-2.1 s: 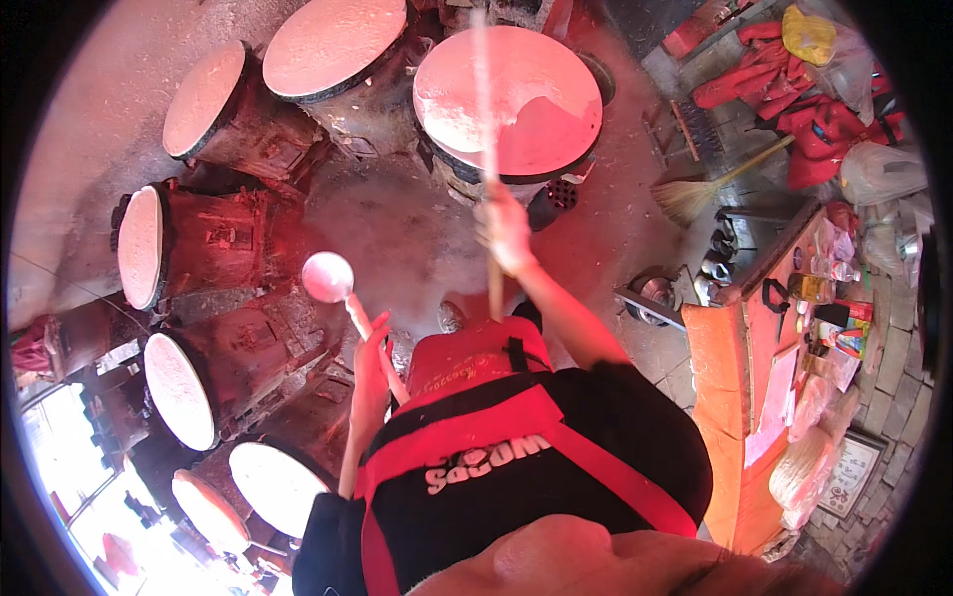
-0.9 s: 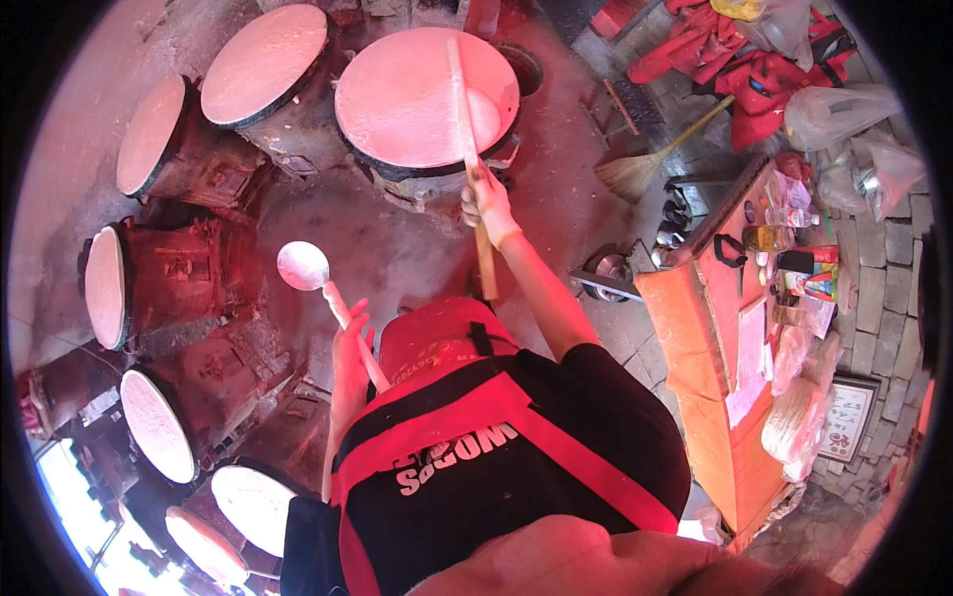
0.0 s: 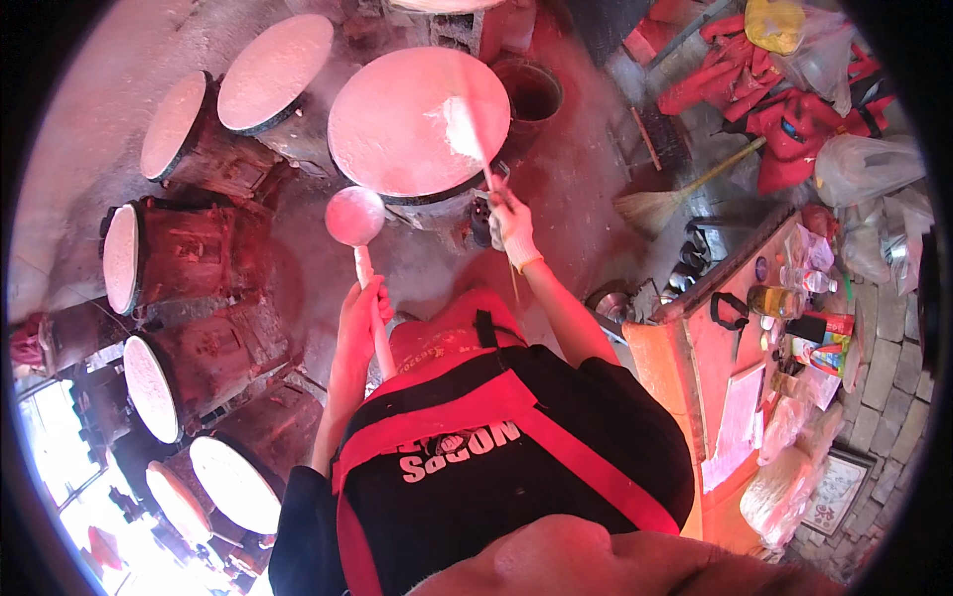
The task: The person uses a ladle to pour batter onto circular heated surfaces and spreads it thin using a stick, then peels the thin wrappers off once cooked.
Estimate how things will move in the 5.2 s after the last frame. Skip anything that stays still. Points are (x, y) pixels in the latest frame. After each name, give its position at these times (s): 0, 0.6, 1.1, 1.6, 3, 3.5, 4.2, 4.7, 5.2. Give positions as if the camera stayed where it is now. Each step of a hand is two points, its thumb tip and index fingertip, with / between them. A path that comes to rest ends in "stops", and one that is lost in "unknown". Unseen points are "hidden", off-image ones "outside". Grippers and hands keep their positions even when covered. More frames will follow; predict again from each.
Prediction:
metal ladle with pale handle: (363, 264) (394, 195) (402, 208) (305, 215) (153, 307) (134, 369) (127, 398) (179, 402) (209, 405)
long flat wooden spreading stick: (487, 176) (519, 172) (549, 164) (523, 217) (184, 194) (131, 305) (59, 281) (118, 410) (173, 382)
thin round wrapper: (150, 387) (150, 387) (150, 387) (150, 387) (150, 387) (102, 269) (54, 319) (131, 411) (170, 420)
left hand: (377, 278)/(380, 276) (405, 197)/(404, 204) (397, 203)/(410, 210) (305, 231)/(324, 232) (151, 305)/(156, 303) (136, 370)/(138, 362) (130, 401)/(124, 391) (179, 400)/(180, 394) (208, 401)/(211, 397)
right hand: (492, 201)/(491, 185) (523, 207)/(522, 190) (554, 192)/(551, 173) (534, 275)/(538, 247) (205, 208)/(210, 209) (135, 292)/(132, 287) (68, 281)/(73, 281) (103, 418)/(104, 419) (178, 390)/(180, 387)

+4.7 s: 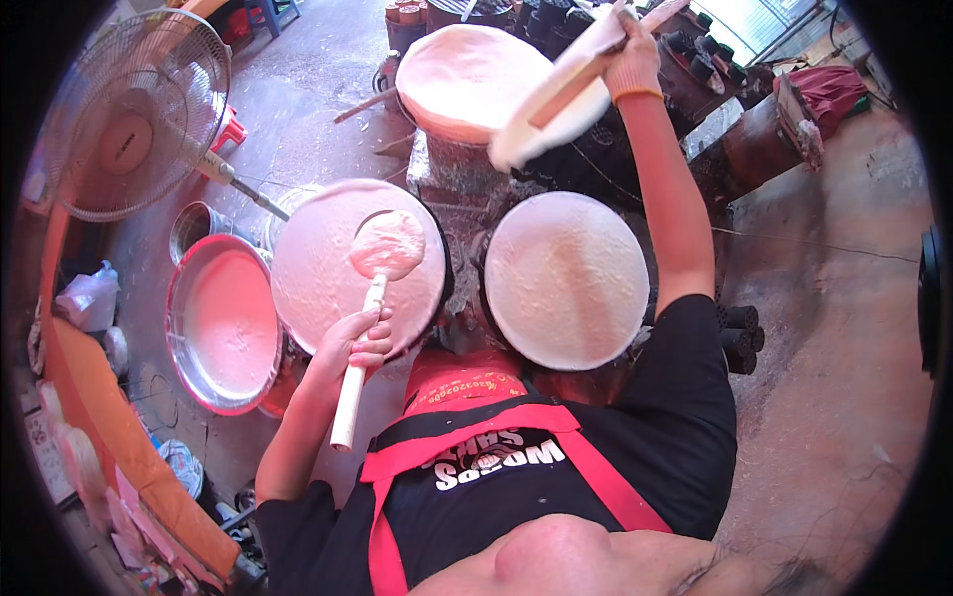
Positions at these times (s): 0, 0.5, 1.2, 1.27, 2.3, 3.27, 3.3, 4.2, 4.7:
metal ladle with pale handle: (374, 298) (385, 282) (668, 402) (708, 411) (747, 421) (596, 456) (592, 455) (564, 480) (552, 496)
long flat wooden spreading stick: (599, 63) (577, 160) (715, 453) (726, 452) (685, 485) (685, 493) (683, 493) (704, 465) (708, 455)
thin round wrapper: (563, 92) (521, 113) (487, 81) stops
left hand: (372, 309)/(385, 313) (385, 293)/(395, 293) (663, 417)/(660, 409) (697, 428)/(698, 416) (735, 421)/(737, 422) (597, 461)/(578, 472) (593, 459)/(574, 472) (567, 476)/(569, 484) (555, 490)/(557, 498)
right hand: (620, 16)/(616, 19) (561, 155)/(562, 162) (702, 476)/(707, 457) (704, 497)/(717, 481) (664, 493)/(681, 488) (680, 494)/(689, 488) (675, 497)/(686, 493) (701, 478)/(704, 461) (705, 476)/(703, 463)

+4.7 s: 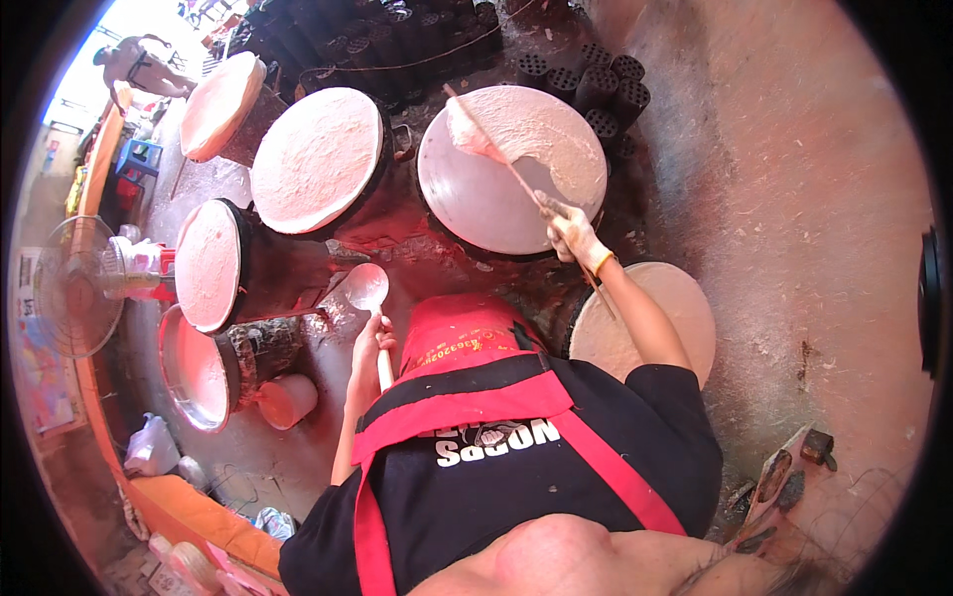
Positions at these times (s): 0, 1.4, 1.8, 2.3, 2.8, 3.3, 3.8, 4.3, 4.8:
metal ladle with pale handle: (377, 320) (296, 328) (296, 341) (328, 327) (371, 315) (369, 301) (370, 301) (390, 296) (448, 235)
long flat wooden spreading stick: (529, 191) (411, 184) (424, 233) (459, 260) (532, 273) (551, 238) (560, 260) (541, 250) (473, 275)
left hand: (375, 314)/(382, 320) (297, 333)/(302, 342) (300, 344)/(304, 351) (330, 331)/(336, 341) (361, 313)/(378, 331) (365, 310)/(380, 320) (370, 322)/(377, 322) (394, 314)/(394, 315) (460, 238)/(458, 240)
right hand: (546, 213)/(537, 203) (409, 189)/(402, 193) (418, 238)/(427, 230) (461, 278)/(464, 267) (536, 298)/(535, 285) (544, 244)/(543, 232) (547, 264)/(554, 255) (539, 263)/(542, 249) (474, 297)/(479, 282)

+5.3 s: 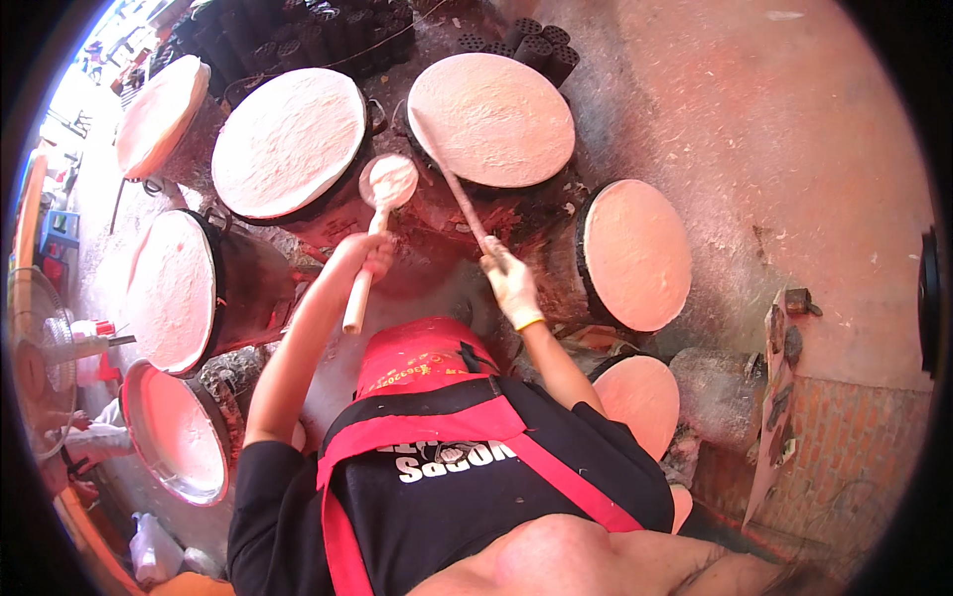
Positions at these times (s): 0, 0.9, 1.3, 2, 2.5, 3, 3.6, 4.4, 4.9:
metal ladle with pale handle: (377, 228) (224, 376) (202, 398) (174, 430) (189, 474) (193, 424) (102, 508) (96, 373) (229, 103)
long flat wooden spreading stick: (476, 226) (286, 215) (168, 33) (232, 72) (174, 212) (188, 415) (125, 421) (209, 242) (324, 96)
thin round wrapper: (289, 143) (289, 143) (201, 90) (183, 117) (163, 120) stops
left hand: (387, 235)/(387, 238) (228, 383)/(234, 373) (206, 403)/(209, 393) (177, 437)/(175, 423) (190, 467)/(189, 466) (192, 423)/(193, 422) (97, 510)/(103, 501) (94, 371)/(100, 369) (224, 126)/(223, 110)
right hand: (490, 259)/(493, 238) (322, 176)/(320, 170) (152, 75)/(158, 67) (225, 83)/(230, 86) (172, 215)/(188, 226) (197, 414)/(182, 409) (148, 399)/(122, 406) (265, 263)/(244, 249) (342, 111)/(333, 96)

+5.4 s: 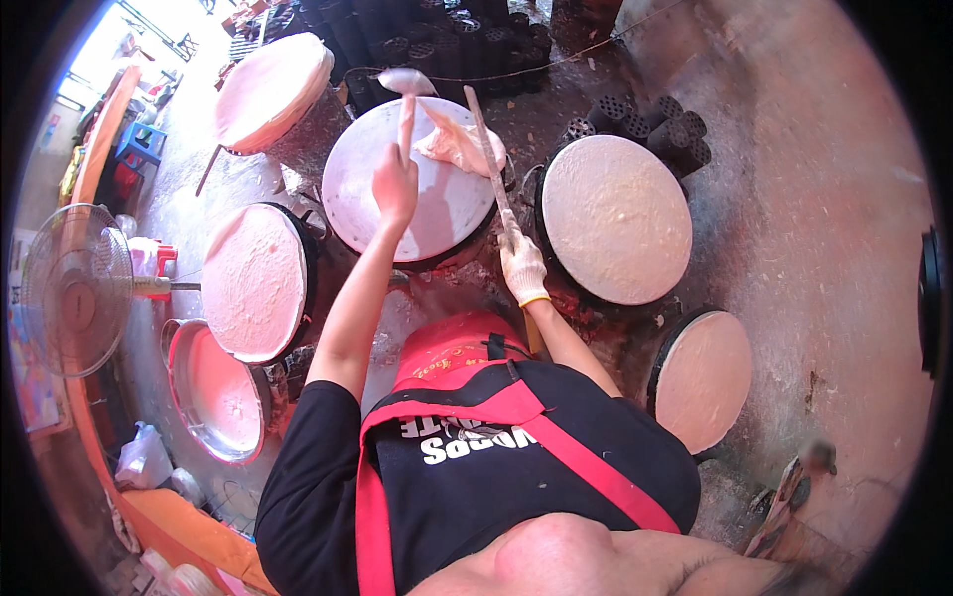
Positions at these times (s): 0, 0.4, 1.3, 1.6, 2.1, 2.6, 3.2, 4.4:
metal ladle with pale handle: (405, 134) (349, 127) (302, 326) (305, 343) (353, 370) (363, 400) (341, 372) (297, 405)
long flat wooden spreading stick: (503, 209) (484, 202) (448, 207) (446, 197) (436, 212) (437, 188) (470, 184) (406, 262)
left hand: (409, 160)/(402, 158) (363, 148)/(360, 147) (333, 331)/(335, 330) (330, 334)/(333, 343) (377, 354)/(372, 345) (389, 384)/(378, 373) (369, 365)/(367, 354) (320, 417)/(322, 401)
right hand: (502, 239)/(509, 215) (486, 210)/(485, 201) (443, 213)/(453, 199) (451, 203)/(448, 191) (450, 216)/(439, 207) (481, 188)/(466, 187) (490, 196)/(482, 192) (410, 256)/(405, 258)

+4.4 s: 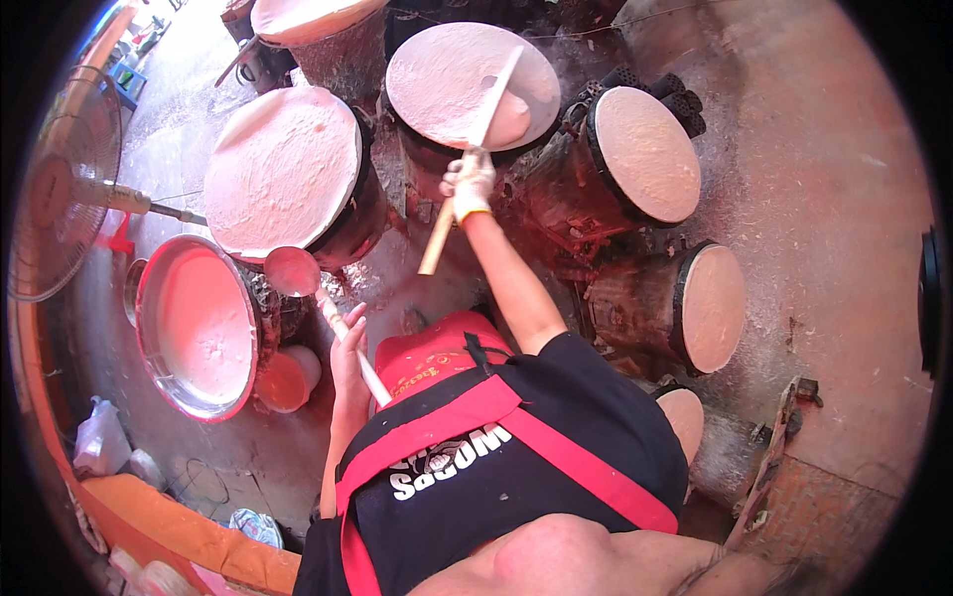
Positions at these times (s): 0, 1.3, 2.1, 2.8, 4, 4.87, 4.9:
metal ladle with pale handle: (329, 311) (441, 213) (433, 155) (435, 186) (223, 383) (193, 209) (195, 203)
long flat wooden spreading stick: (472, 153) (516, 148) (551, 160) (499, 182) (252, 156) outside outside
thin round wrapper: (281, 171) (281, 171) (281, 171) (281, 171) (250, 167) (310, 8) (313, 5)
left hand: (361, 323)/(359, 307) (459, 228)/(456, 233) (446, 161)/(445, 170) (441, 179)/(446, 184) (227, 383)/(236, 376) (189, 223)/(205, 206) (191, 216)/(208, 202)
right hand: (478, 147)/(471, 150) (516, 151)/(514, 142) (554, 169)/(552, 158) (514, 199)/(511, 186) (224, 148)/(241, 142) outside/(377, 1) outside

